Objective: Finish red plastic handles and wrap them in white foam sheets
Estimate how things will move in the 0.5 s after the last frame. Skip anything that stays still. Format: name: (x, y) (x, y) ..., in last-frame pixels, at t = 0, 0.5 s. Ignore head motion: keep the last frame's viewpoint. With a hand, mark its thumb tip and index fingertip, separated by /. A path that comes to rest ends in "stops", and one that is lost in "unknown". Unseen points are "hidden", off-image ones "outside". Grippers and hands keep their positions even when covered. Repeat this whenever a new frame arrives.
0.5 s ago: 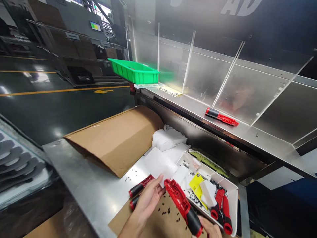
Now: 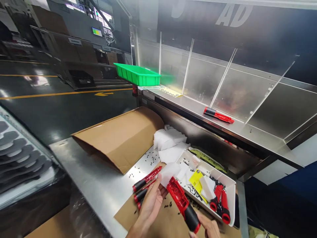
white foam sheet: (169, 173) (168, 180)
left hand: (165, 177)/(167, 172) (170, 194)/(171, 180)

